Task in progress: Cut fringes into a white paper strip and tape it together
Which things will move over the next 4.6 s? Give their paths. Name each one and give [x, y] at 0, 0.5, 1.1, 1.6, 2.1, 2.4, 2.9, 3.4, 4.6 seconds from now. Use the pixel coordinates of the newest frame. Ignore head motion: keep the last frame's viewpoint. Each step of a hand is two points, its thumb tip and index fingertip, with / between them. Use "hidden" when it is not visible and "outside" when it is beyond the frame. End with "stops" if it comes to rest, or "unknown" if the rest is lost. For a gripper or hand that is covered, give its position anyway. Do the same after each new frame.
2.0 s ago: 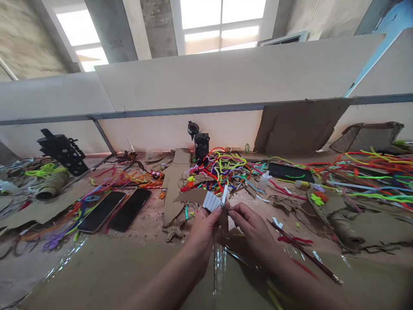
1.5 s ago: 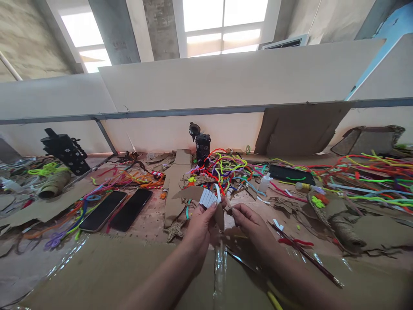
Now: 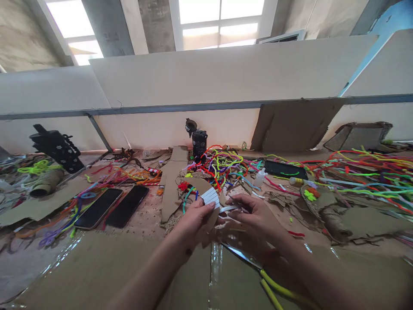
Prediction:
cardboard crescent with white strips: [208, 196] [209, 198] [208, 197] [209, 198] [205, 194] [207, 196] [206, 196] [208, 196] [218, 193]
thin roll of white tape: [226, 214] [226, 213] [226, 213] [226, 212] [224, 207] [227, 213] [226, 212] [229, 214] [231, 219]
small dark thread snips: [240, 205] [240, 203] [242, 202] [245, 197] [255, 191] [247, 199] [249, 197] [252, 197] [240, 209]
left hand: [217, 203]/[216, 200] [218, 204]/[217, 203] [216, 203]/[215, 202] [216, 203]/[214, 204] [209, 200]/[211, 199] [212, 202]/[213, 202] [211, 202]/[213, 202] [215, 200]/[216, 204] [222, 220]/[227, 201]
right hand: [228, 213]/[227, 205] [229, 207]/[229, 207] [230, 209]/[229, 203] [233, 204]/[237, 203] [241, 197]/[236, 194] [230, 207]/[230, 203] [232, 206]/[232, 202] [235, 200]/[235, 201] [230, 211]/[228, 209]

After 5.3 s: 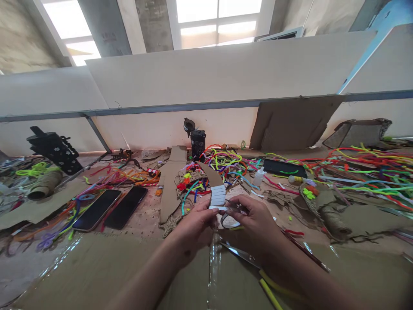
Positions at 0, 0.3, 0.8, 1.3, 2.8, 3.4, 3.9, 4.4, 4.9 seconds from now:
cardboard crescent with white strips: [217, 193] [218, 193] [219, 193] [220, 193] [205, 189] [207, 191] [207, 191] [202, 187] [214, 190]
thin roll of white tape: [231, 219] [231, 219] [232, 219] [232, 219] [222, 195] [223, 193] [223, 193] [213, 209] [225, 222]
small dark thread snips: [238, 208] [237, 207] [237, 205] [237, 205] [225, 203] [227, 203] [227, 202] [236, 201] [236, 207]
left hand: [223, 212]/[227, 202] [220, 207]/[224, 205] [222, 206]/[225, 207] [224, 206]/[224, 209] [216, 198]/[214, 199] [220, 201]/[221, 203] [220, 200]/[222, 198] [208, 196]/[212, 196] [216, 203]/[219, 208]
right hand: [227, 211]/[226, 210] [229, 211]/[226, 209] [228, 208]/[228, 208] [228, 208]/[229, 208] [224, 205]/[221, 209] [225, 204]/[224, 208] [226, 203]/[225, 209] [227, 202]/[227, 207] [222, 211]/[222, 211]

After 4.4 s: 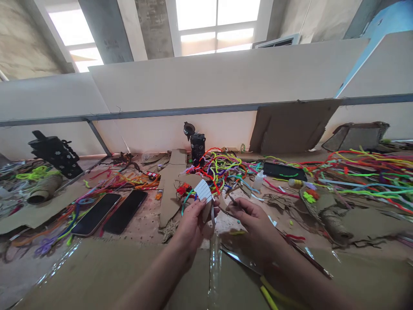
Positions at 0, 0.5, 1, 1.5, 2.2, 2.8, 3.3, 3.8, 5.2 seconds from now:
cardboard crescent with white strips: [202, 190] [213, 194] [206, 191] [218, 193] [224, 197] [224, 198] [224, 197] [225, 197] hidden
thin roll of white tape: [213, 213] [225, 226] [229, 223] [232, 226] [234, 234] [234, 236] [234, 236] [234, 236] [232, 228]
small dark thread snips: [236, 205] [236, 211] [236, 210] [234, 212] [235, 214] [234, 214] [235, 213] stops
left hand: [208, 200]/[211, 200] [216, 207]/[219, 213] [214, 200]/[212, 204] [221, 217]/[224, 209] [224, 223]/[227, 212] [223, 219]/[229, 209] [225, 218]/[230, 211] [227, 217]/[230, 214] unknown
right hand: [227, 206]/[227, 211] [222, 216]/[222, 216] [227, 213]/[223, 211] [226, 217]/[223, 215] [225, 218]/[221, 216] [223, 217]/[222, 219] [223, 215]/[223, 219] [223, 216]/[224, 220] [226, 213]/[227, 218]

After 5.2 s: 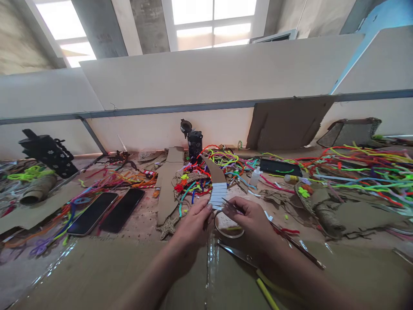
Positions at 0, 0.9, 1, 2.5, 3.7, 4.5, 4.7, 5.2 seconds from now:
cardboard crescent with white strips: hidden hidden [220, 191] [197, 192] [197, 197] [198, 197] [193, 194] [204, 195]
thin roll of white tape: [229, 224] [230, 223] [230, 223] [216, 191] [219, 193] [220, 193] [208, 189] [223, 213]
small dark thread snips: [232, 207] [233, 206] [233, 206] [224, 204] [218, 207] [218, 206] [217, 206] [235, 205]
right hand: [223, 209]/[224, 214] [224, 208]/[224, 212] [224, 208]/[223, 211] [222, 205]/[221, 212] [218, 211]/[215, 211] [217, 210]/[213, 212] [217, 213]/[215, 212] [226, 208]/[222, 202]

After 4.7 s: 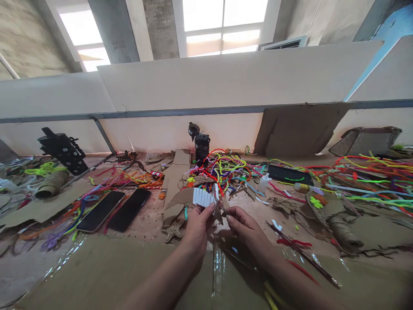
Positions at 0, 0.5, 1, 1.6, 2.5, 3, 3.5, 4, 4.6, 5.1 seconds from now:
cardboard crescent with white strips: [200, 197] [213, 198] [213, 198] [212, 198] [208, 197] [210, 198] [209, 199] [209, 198] [208, 196] [204, 195]
thin roll of white tape: [216, 193] [232, 219] [232, 220] [232, 222] [230, 220] [230, 220] [229, 219] [228, 219] [229, 216] [227, 212]
small dark thread snips: [225, 211] [244, 211] [243, 211] [247, 204] [247, 204] [242, 212] [247, 205] [250, 203] [260, 193] [269, 190]
left hand: [219, 202]/[215, 201] [230, 212]/[226, 209] [230, 214]/[226, 210] [227, 213]/[224, 211] [222, 210]/[221, 205] [223, 214]/[221, 206] [223, 212]/[222, 206] [222, 211]/[220, 205] [220, 208]/[218, 205] [215, 205]/[212, 203]
right hand: [225, 217]/[222, 217] [234, 213]/[230, 207] [231, 214]/[231, 215] [235, 208]/[237, 210] [235, 212]/[234, 208] [229, 217]/[229, 214] [234, 211]/[233, 209] [235, 209]/[236, 208] [248, 197]/[247, 198] [255, 192]/[256, 195]

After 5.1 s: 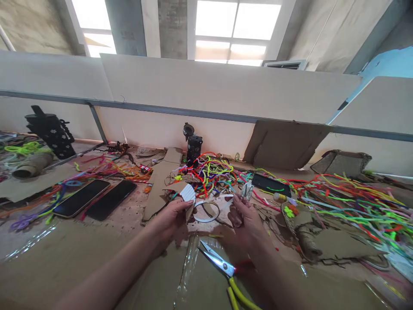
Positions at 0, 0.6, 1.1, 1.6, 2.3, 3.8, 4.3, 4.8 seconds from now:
cardboard crescent with white strips: [187, 193] [189, 194] [189, 195] [202, 192] [208, 198] stops
thin roll of white tape: [206, 212] [206, 219] [205, 217] [203, 226] stops
small dark thread snips: [246, 195] [228, 205] [232, 202] [223, 211] [223, 215] [222, 214] stops
left hand: [195, 204]/[193, 202] [200, 207]/[200, 200] [197, 214]/[200, 203] [202, 217]/[206, 207] [201, 224]/[205, 219] [203, 216]/[203, 219] [204, 213]/[204, 217] [203, 211]/[205, 213]
right hand: [233, 195]/[234, 199] [213, 212]/[214, 209] [217, 208]/[218, 207] [207, 215]/[210, 215] [209, 215]/[211, 218] stops

